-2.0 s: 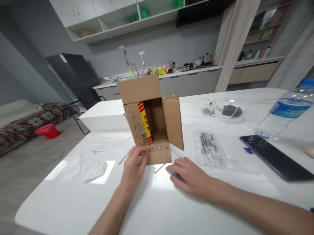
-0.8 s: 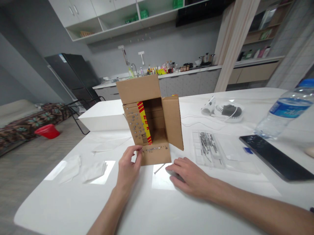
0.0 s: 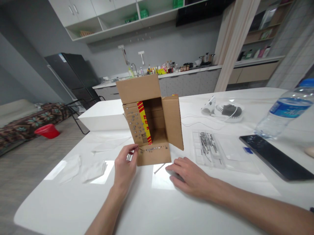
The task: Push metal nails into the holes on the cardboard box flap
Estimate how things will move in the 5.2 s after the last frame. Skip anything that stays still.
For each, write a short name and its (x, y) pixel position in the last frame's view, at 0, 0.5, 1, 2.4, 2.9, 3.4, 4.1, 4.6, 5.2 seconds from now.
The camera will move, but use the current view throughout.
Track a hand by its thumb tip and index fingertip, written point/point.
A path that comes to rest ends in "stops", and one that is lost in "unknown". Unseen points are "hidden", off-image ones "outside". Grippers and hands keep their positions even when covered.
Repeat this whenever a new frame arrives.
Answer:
long metal nail: (159, 168) (159, 168) (159, 168) (159, 166) (153, 157) (143, 149) hidden hidden hidden
left hand: (136, 149)/(137, 147) (137, 150)/(137, 147) (139, 151)/(139, 149) (156, 165)/(154, 168) (150, 158)/(151, 160) (141, 151)/(142, 150) (146, 153)/(148, 146) (145, 148)/(148, 147) (148, 150)/(148, 149)

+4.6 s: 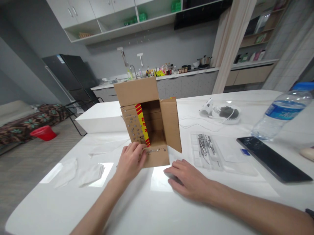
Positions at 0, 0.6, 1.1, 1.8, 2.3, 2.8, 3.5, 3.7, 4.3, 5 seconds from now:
long metal nail: hidden hidden hidden hidden hidden hidden (145, 151) (155, 158) (163, 167) (161, 169)
left hand: (144, 150)/(146, 149) (146, 153)/(147, 151) (147, 154)/(147, 154) (145, 154)/(145, 153) (145, 154)/(144, 155) (145, 154)/(141, 157) (141, 151)/(138, 158) (153, 156)/(148, 163) (158, 163)/(155, 167) (144, 153)/(143, 155)

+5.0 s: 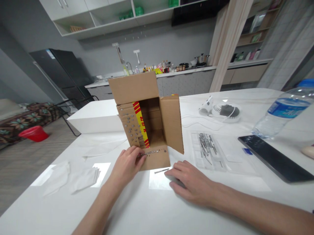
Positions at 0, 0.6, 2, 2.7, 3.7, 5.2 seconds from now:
long metal nail: hidden (145, 155) (163, 168) stops
long metal nail: hidden hidden hidden hidden (148, 153) (153, 157)
left hand: (143, 155)/(142, 157) (141, 157)/(140, 160) (155, 162)/(155, 164) (147, 155)/(148, 153) (144, 154)/(148, 153) (148, 160)/(151, 163)

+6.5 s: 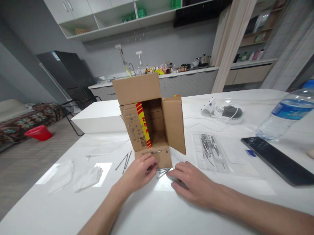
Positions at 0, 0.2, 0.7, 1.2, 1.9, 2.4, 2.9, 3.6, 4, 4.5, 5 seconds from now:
left hand: (155, 164)/(155, 170) (155, 165)/(155, 169) (156, 167)/(156, 169) (156, 169)/(156, 171) (156, 163)/(159, 161) (158, 167)/(158, 171) (153, 162)/(155, 157) (152, 158)/(154, 155) (146, 155)/(147, 152) stops

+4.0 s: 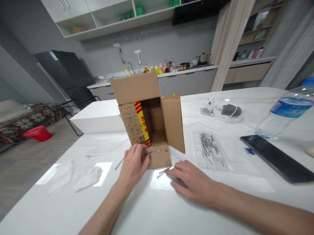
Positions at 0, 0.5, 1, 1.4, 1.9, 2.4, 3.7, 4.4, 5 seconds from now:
long metal nail: hidden hidden hidden (146, 154) (147, 154) (150, 153) (158, 171) (158, 171) hidden
long metal nail: hidden hidden hidden hidden hidden hidden hidden (150, 152) (162, 162)
left hand: (146, 154)/(146, 151) (144, 154)/(146, 150) (145, 155)/(145, 150) (143, 157)/(144, 152) (144, 156)/(146, 153) (144, 155)/(146, 153) (149, 155)/(150, 153) (147, 154)/(148, 153) (155, 162)/(158, 162)

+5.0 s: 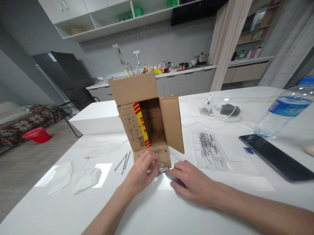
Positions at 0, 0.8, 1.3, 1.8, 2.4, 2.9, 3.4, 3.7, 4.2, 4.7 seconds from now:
long metal nail: hidden hidden (151, 153) (153, 155) (162, 167) hidden hidden hidden hidden hidden
long metal nail: hidden hidden hidden hidden hidden hidden (153, 152) (154, 152) (163, 157) hidden
left hand: (155, 162)/(158, 163) (148, 155)/(148, 154) (148, 155)/(150, 155) (148, 156)/(149, 157) (156, 163)/(158, 164) (151, 156)/(152, 155) (150, 155)/(152, 155) (150, 153)/(153, 153) (155, 160)/(159, 160) (154, 157)/(156, 156)

